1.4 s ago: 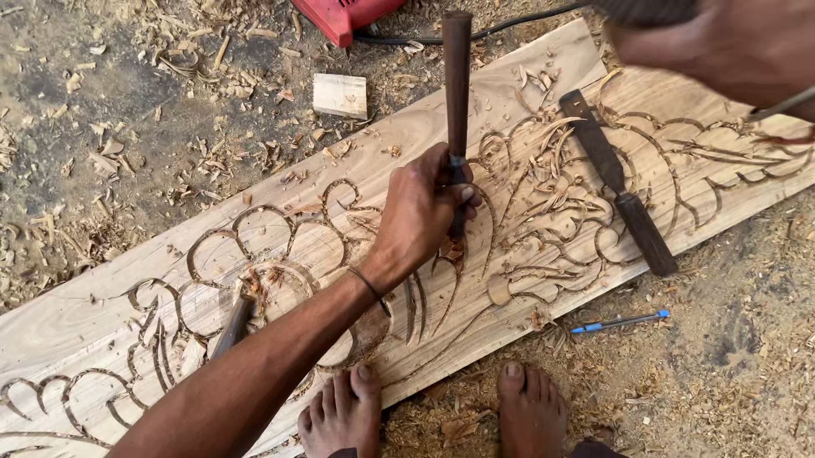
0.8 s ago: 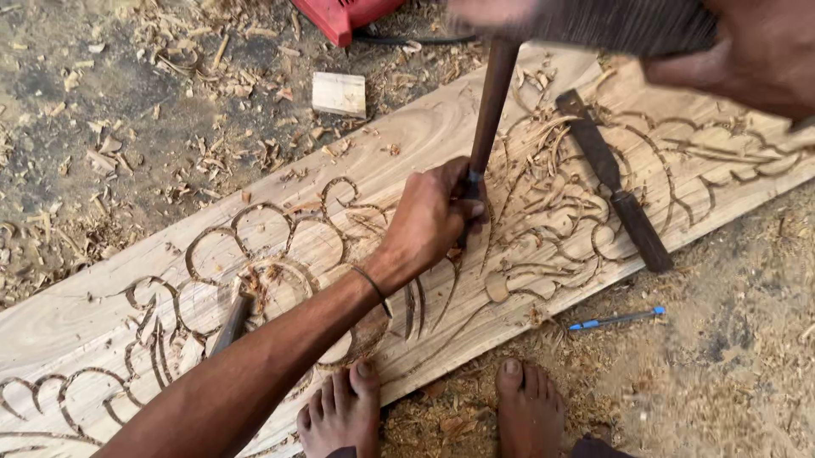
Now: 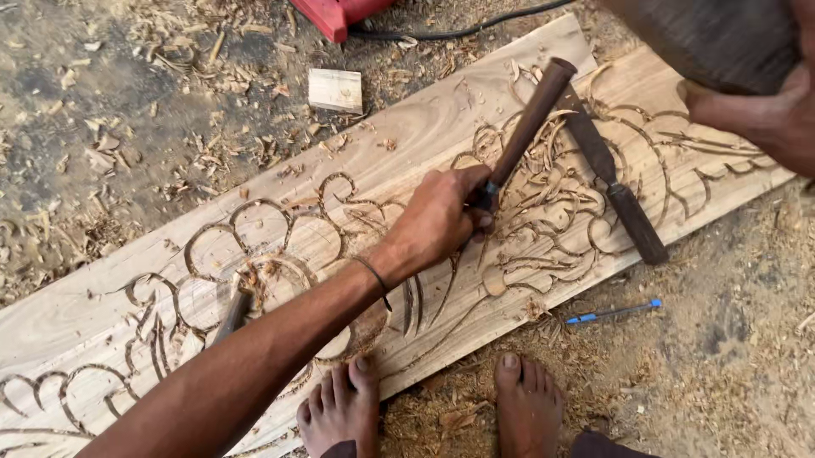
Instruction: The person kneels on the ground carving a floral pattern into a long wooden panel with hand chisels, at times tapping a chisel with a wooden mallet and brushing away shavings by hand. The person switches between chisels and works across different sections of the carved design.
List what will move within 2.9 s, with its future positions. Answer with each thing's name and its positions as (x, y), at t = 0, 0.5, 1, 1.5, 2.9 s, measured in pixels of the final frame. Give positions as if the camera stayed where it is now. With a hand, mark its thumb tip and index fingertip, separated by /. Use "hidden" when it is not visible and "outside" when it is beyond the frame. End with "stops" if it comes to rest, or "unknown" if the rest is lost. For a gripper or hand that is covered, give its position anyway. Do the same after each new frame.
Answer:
chisel with long round wooden handle: (517, 145) (459, 92) (415, 324) (474, 118) (450, 119)
dark wooden block mallet: (707, 36) (655, 39) (625, 61) (637, 47) outside
left hand: (482, 210)/(492, 200) (467, 172)/(474, 170) (440, 267)/(448, 273) (450, 178)/(457, 192) (446, 185)/(444, 193)

